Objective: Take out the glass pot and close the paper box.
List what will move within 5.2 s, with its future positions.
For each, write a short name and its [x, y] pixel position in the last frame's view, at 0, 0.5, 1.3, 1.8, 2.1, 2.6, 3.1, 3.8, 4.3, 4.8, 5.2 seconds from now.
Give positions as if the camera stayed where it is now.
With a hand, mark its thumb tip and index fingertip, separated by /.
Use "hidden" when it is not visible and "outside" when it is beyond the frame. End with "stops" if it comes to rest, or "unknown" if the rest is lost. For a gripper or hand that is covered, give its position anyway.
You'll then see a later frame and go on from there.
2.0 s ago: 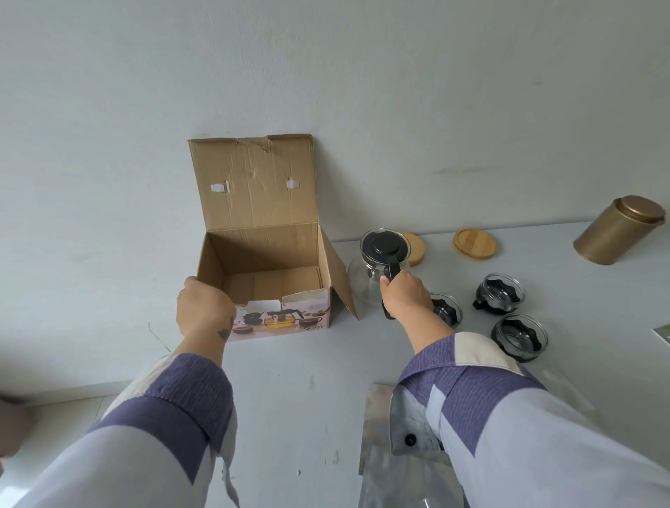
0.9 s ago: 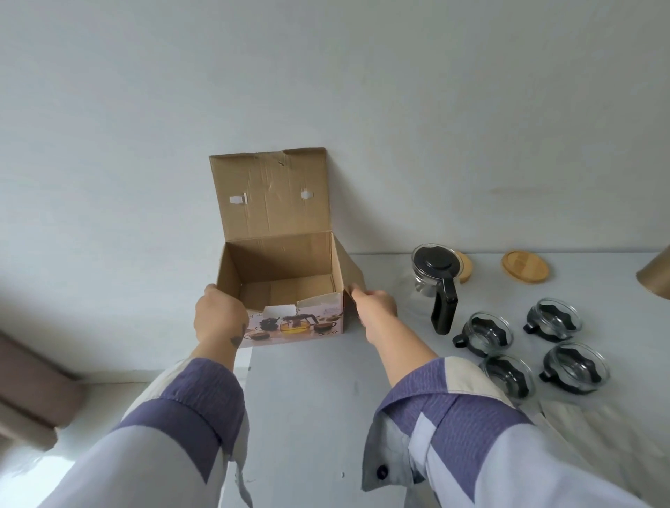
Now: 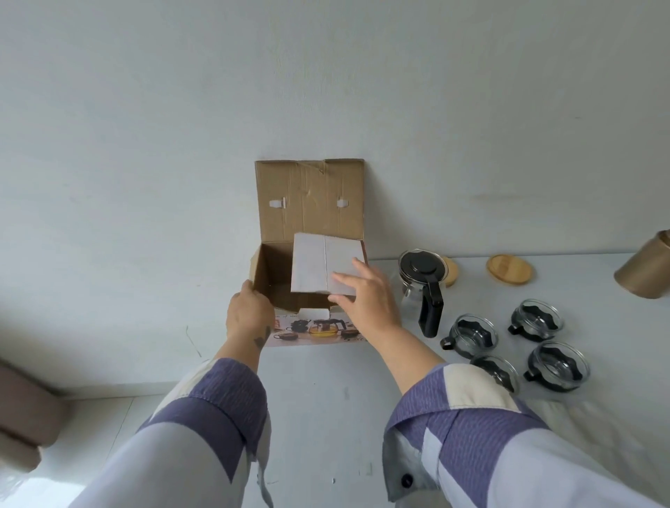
red cardboard box: [311, 290] [313, 290] [316, 291] [315, 293] [314, 294] [316, 294] [315, 292] [315, 292] [315, 291] [314, 280] [308, 266]
left hand: [253, 293]/[252, 286] [280, 275]/[275, 268] [273, 290]/[263, 263] [272, 285]/[244, 251] [263, 280]/[260, 258] [255, 302]/[267, 276] [264, 302]/[270, 282] [293, 306]/[278, 280] [300, 302]/[280, 281] [281, 290]/[273, 265] [271, 274]/[269, 252]
right hand: [332, 295]/[334, 270] [338, 290]/[347, 272] [354, 200]/[373, 184] [369, 270]/[359, 242] [372, 276]/[359, 256] [369, 293]/[357, 277] [369, 292]/[356, 282] [320, 319]/[323, 314] [325, 307]/[334, 298] [330, 292]/[353, 260] [348, 273]/[345, 250]

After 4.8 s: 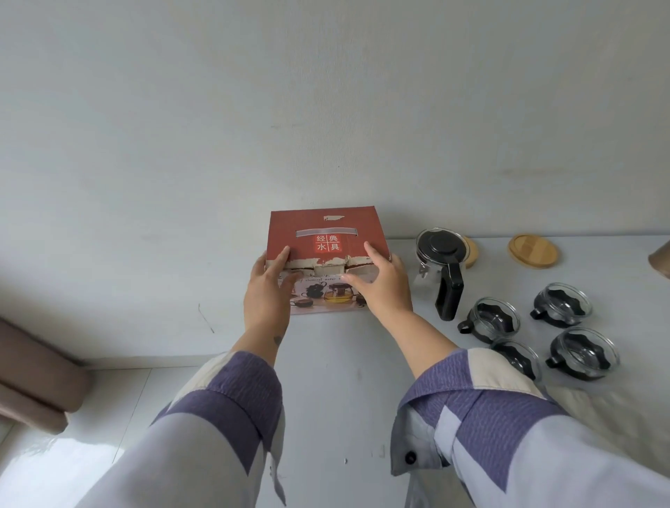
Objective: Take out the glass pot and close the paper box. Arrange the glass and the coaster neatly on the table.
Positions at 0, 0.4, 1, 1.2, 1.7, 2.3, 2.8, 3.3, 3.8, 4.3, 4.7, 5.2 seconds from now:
red cardboard box: [327, 260] [321, 245] stops
round wooden coaster: [472, 251] [472, 251] [472, 251] [472, 251] [463, 249] [474, 248] [488, 260] [503, 281] stops
glass cup with black handle: [515, 360] [515, 360] [515, 360] [515, 360] [515, 360] [515, 360] [515, 360] [515, 360] [515, 360] [516, 364] [516, 369] [533, 276]
left hand: [293, 270]/[285, 244] [282, 253]/[280, 230] [372, 284]/[383, 269] [411, 318]/[406, 290] [435, 335]/[396, 299] [436, 336]/[397, 300] [436, 335]/[397, 299] [436, 335]/[397, 299] [435, 335]/[397, 299] [456, 354]/[427, 317] [455, 356]/[427, 319] [456, 334]/[438, 311]
right hand: [344, 272]/[369, 239] [362, 253]/[360, 228] [466, 240]/[448, 210] [508, 254]/[494, 229] [474, 267]/[467, 241] [461, 264]/[469, 240] [479, 280]/[487, 244] [498, 302]/[495, 274] [509, 290]/[494, 264] [502, 376]/[528, 331] [498, 387]/[525, 351] [519, 289]/[543, 258]

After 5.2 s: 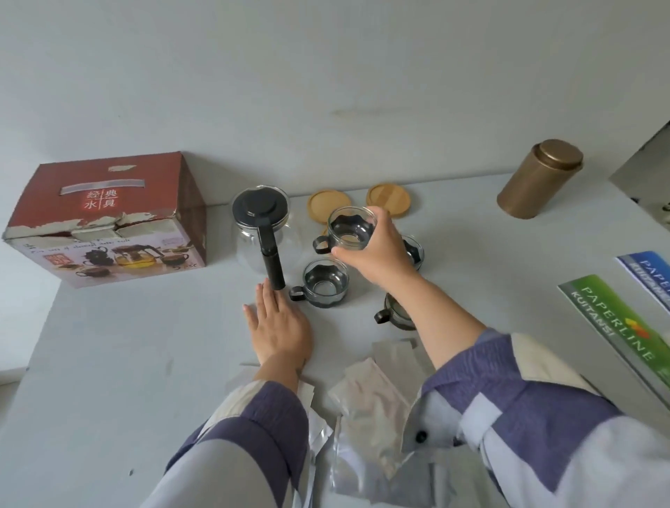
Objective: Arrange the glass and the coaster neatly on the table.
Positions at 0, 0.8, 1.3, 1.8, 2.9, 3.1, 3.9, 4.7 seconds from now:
glass cup with black handle: [351, 229] [332, 195] stops
glass cup with black handle: [325, 283] [325, 283] [325, 283] [326, 282] [345, 230] stops
left hand: [288, 302]/[275, 279] [289, 303]/[271, 280] [288, 302]/[271, 279] [288, 302]/[270, 277] [288, 301]/[269, 281] [288, 301]/[270, 281] [323, 293]/[309, 263] [335, 276]/[319, 255]
right hand: [334, 246]/[365, 208] [315, 208]/[346, 187] [341, 238]/[359, 212] [305, 302]/[344, 264] [327, 240]/[366, 218] [328, 239]/[371, 216] [402, 215]/[400, 195] [380, 202]/[409, 177]

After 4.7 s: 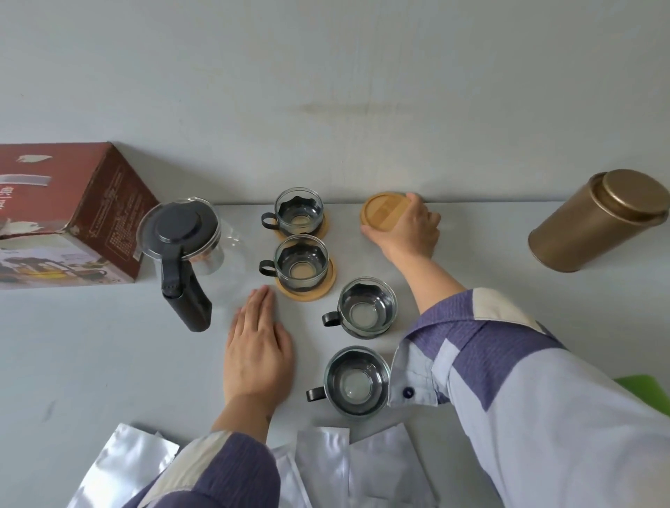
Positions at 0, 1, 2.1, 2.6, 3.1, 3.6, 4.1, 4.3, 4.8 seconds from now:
round striped wooden coaster: [386, 212] [397, 268] stops
glass cup with black handle: [357, 380] [357, 380] [356, 385] [411, 331] [396, 217] [388, 208] stops
right hand: [363, 226]/[409, 197] [392, 296]/[418, 259] [329, 416]/[380, 354] [380, 358]/[420, 308] [370, 237]/[401, 211] [370, 224]/[411, 194] [407, 320]/[406, 274] [372, 343]/[398, 295] [342, 326]/[389, 295]

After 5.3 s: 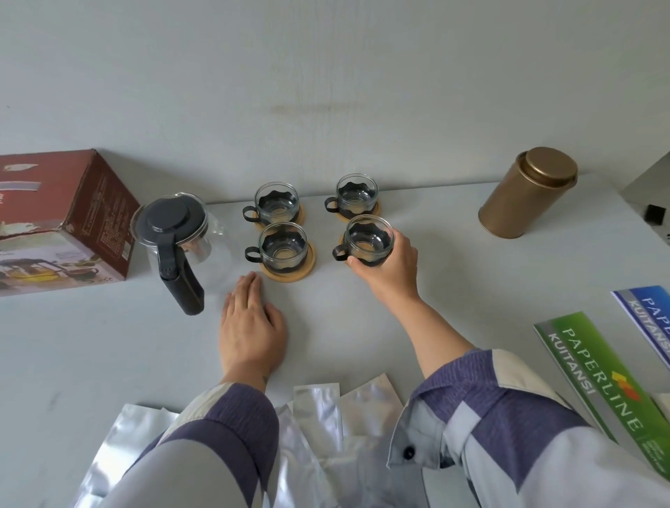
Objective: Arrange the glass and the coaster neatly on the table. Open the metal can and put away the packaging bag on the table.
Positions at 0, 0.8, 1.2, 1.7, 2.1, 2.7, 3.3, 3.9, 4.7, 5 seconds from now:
gold metal can lid: [549, 166] [549, 166] [549, 166] [549, 166] [542, 165] [522, 158] [558, 189] [533, 228] [540, 230] [540, 230]
left hand: [265, 302]/[252, 274] [266, 302]/[253, 273] [273, 316]/[266, 291] [492, 259]/[483, 235] [561, 219]/[505, 183] [538, 196]/[498, 166] [526, 200]/[487, 166] [528, 201]/[489, 167] [480, 248]/[461, 212] [404, 325]/[385, 279]
right hand: [346, 257]/[377, 235] [353, 265]/[400, 229] [408, 298]/[423, 262] [548, 215]/[549, 185] [548, 160]/[542, 142] [515, 157]/[515, 141] [561, 182]/[562, 170] [529, 234]/[535, 217] [527, 266]/[523, 238] [479, 333]/[473, 306]

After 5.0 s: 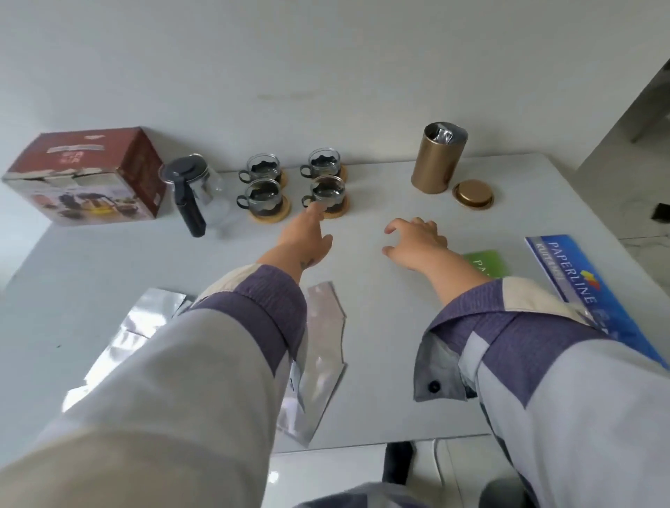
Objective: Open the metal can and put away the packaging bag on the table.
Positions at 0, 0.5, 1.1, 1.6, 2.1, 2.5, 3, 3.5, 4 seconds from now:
bunch of silver foil bags: [293, 351] [226, 353] [217, 352] [223, 343] [233, 336] [235, 335] [231, 337] [229, 338] [288, 328]
left hand: [329, 233]/[321, 205] [169, 349]/[160, 318] [162, 360]/[129, 335] [178, 336]/[156, 312] [200, 348]/[158, 317] [209, 346]/[180, 309] [206, 331]/[176, 310] [207, 331]/[177, 310] [267, 318]/[241, 286]
right hand: [386, 244]/[388, 229] [280, 353]/[302, 326] [239, 346]/[306, 309] [257, 332]/[305, 298] [248, 347]/[310, 302] [245, 333]/[288, 300] [242, 327]/[271, 302] [220, 305]/[263, 301] [288, 320]/[331, 300]

